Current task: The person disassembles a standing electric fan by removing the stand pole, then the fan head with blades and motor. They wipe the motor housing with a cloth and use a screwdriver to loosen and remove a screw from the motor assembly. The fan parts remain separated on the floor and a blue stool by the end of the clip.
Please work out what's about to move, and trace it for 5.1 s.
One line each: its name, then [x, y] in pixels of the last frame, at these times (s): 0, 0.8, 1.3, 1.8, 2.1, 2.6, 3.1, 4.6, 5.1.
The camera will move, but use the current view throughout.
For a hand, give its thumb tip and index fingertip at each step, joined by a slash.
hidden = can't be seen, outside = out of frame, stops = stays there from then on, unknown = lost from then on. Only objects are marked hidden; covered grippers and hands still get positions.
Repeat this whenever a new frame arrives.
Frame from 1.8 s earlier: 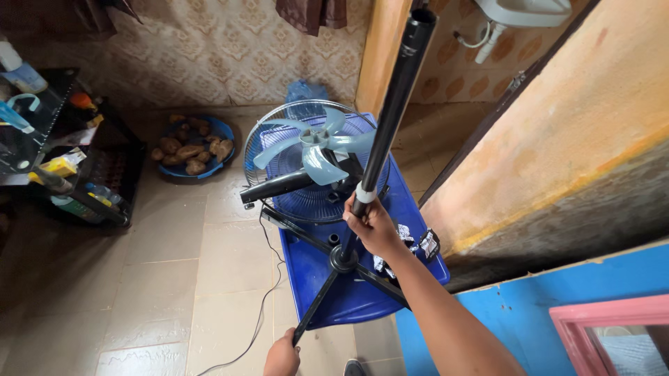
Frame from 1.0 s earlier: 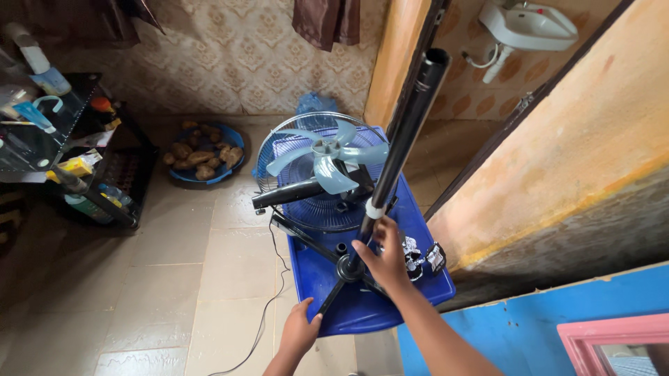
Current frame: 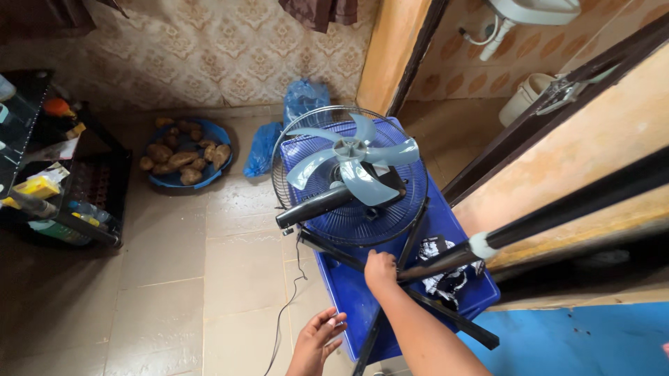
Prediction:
black fan stand pole with cross base: [482, 247] [482, 247] [482, 247] [482, 247] [482, 247] [482, 247] [482, 247] [496, 236] [486, 235]
black plastic pole collar: [382, 282] [376, 312] [399, 325] [423, 320] [433, 315] [452, 305] [457, 319] [664, 57] [557, 133]
black and white patterned cloth: [446, 270] [446, 270] [437, 259] [452, 268] [451, 284] [468, 294] [459, 279] hidden hidden
left hand: [331, 322]/[335, 311] [382, 326]/[373, 294] [402, 337]/[391, 315] [433, 337]/[411, 310] [458, 313]/[444, 295] [458, 319]/[446, 299] [458, 325]/[463, 317] [492, 229]/[466, 192] [478, 225]/[471, 204]
right hand: [375, 262]/[376, 258] [386, 323]/[379, 304] [437, 285]/[451, 255] [473, 274]/[473, 268] [457, 309]/[463, 306] [487, 288]/[472, 284] [492, 260]/[474, 260] outside [621, 131]/outside

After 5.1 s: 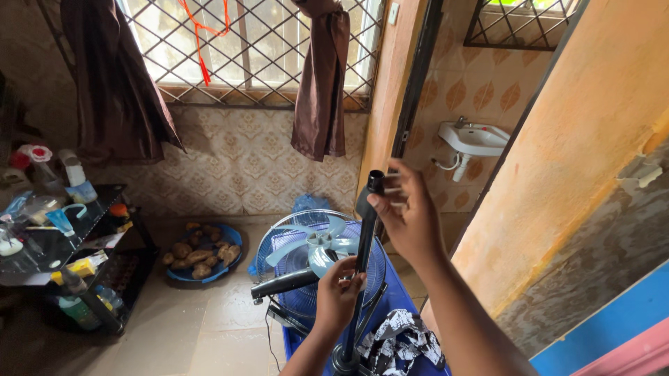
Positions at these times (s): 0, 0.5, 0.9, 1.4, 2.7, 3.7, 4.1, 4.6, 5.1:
black fan stand pole with cross base: [360, 277] [356, 289] [354, 299] [355, 302] [355, 309] [354, 305] [356, 306] [358, 291] [355, 294]
black plastic pole collar: [368, 203] [359, 268] [356, 281] [359, 284] [361, 288] [359, 287] [359, 292] [359, 284] [354, 290]
left hand: [366, 275]/[363, 261] [362, 289]/[349, 259] [346, 301]/[344, 261] [368, 268]/[365, 253] [370, 276]/[367, 259] [369, 270]/[366, 253] [371, 276]/[364, 253] [374, 295]/[352, 274] [374, 302]/[345, 284]
right hand: [371, 197]/[390, 161] [363, 259]/[364, 239] [358, 278]/[358, 260] [357, 292]/[361, 272] [354, 297]/[366, 278] [355, 297]/[369, 270] [364, 278]/[360, 256] [362, 275]/[355, 266] [359, 279]/[352, 268]

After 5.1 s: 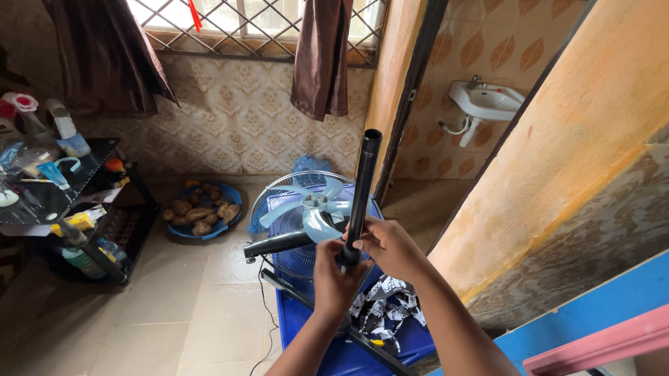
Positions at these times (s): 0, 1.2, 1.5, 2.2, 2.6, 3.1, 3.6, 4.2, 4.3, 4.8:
left hand: [370, 266]/[341, 247] [366, 259]/[340, 245] [359, 275]/[360, 247] [362, 259]/[341, 232] [361, 271]/[342, 249] [342, 248]/[334, 201] [358, 224]/[365, 214] [361, 225]/[360, 225] [362, 226]/[359, 225] [359, 228]/[364, 219]
right hand: [355, 244]/[349, 232] [352, 251]/[344, 238] [350, 251]/[342, 238] [349, 249]/[341, 239] [352, 247]/[344, 239] [355, 241]/[345, 226] [350, 266]/[340, 245] [338, 261]/[351, 241] [337, 260]/[352, 241] [338, 269]/[335, 258]

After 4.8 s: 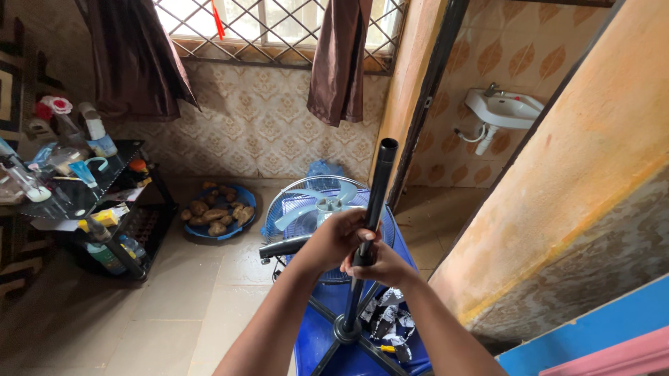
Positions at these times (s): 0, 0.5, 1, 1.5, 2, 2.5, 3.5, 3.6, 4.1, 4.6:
left hand: [375, 235]/[380, 226] [395, 229]/[403, 235] [398, 216]/[381, 238] [399, 221]/[386, 242] [397, 218]/[383, 240] [396, 216]/[389, 236] [391, 271]/[381, 268] [388, 276]/[380, 269] [390, 278]/[380, 270] [377, 266]/[369, 266]
right hand: [352, 275]/[349, 264] [353, 277]/[349, 269] [349, 258]/[354, 263] [358, 280]/[352, 251] [349, 264]/[353, 266] [348, 260]/[359, 253] [347, 280]/[355, 267] [345, 284]/[349, 280] [343, 288]/[352, 271] [341, 289]/[348, 274]

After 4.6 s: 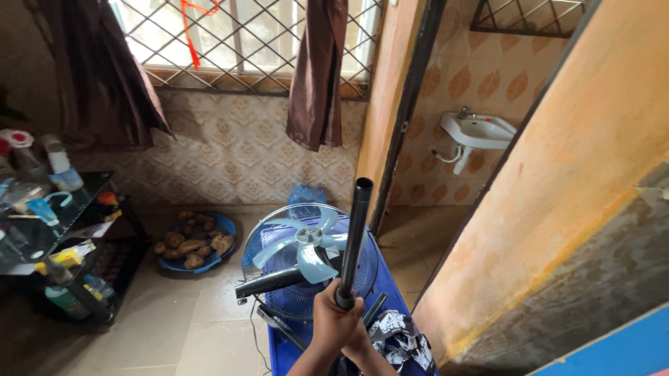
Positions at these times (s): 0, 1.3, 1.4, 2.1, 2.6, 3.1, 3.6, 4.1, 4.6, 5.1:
black fan stand pole with cross base: [344, 302] [351, 299] [351, 302] [356, 308] [352, 310] [344, 307] [342, 310] [277, 356] outside outside
black plastic pole collar: [344, 300] [353, 291] [353, 291] [360, 296] [355, 297] [346, 295] [342, 298] [272, 348] outside outside
left hand: [359, 300]/[351, 300] [349, 313]/[337, 291] [335, 319]/[326, 305] [366, 270]/[351, 238] [365, 279]/[359, 262] [315, 320]/[314, 304] [315, 341]/[318, 334] [259, 365]/[263, 358] outside outside
right hand: [326, 322]/[333, 304] [330, 312]/[337, 313] [330, 314]/[336, 314] [334, 316]/[343, 325] [333, 319]/[340, 312] [326, 317]/[343, 308] [324, 320]/[341, 317] [254, 374]/[269, 361] outside outside

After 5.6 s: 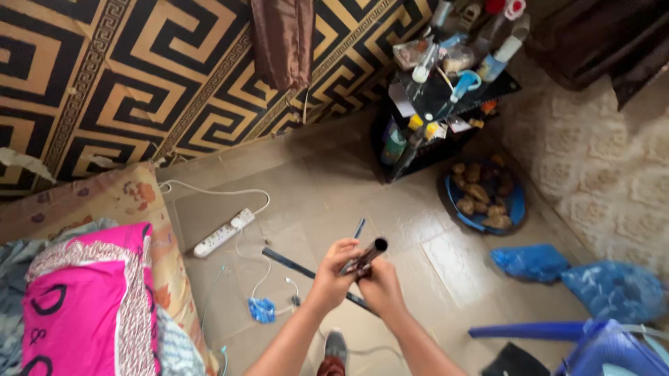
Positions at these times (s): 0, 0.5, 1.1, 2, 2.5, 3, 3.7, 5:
black fan stand pole with cross base: [354, 268] [346, 259] [343, 260] [344, 259] [344, 241] stops
left hand: [360, 274]/[364, 256] [352, 232]/[354, 220] [350, 234]/[352, 224] [354, 233]/[353, 222] [337, 239]/[336, 228] [317, 270]/[320, 263] [335, 270]/[340, 263] [495, 358]/[498, 355]
right hand: [361, 273]/[356, 263] [351, 222]/[346, 222] [350, 224]/[345, 224] [356, 229]/[356, 217] [357, 235]/[361, 220] [380, 291]/[379, 289] [425, 329]/[422, 322] outside

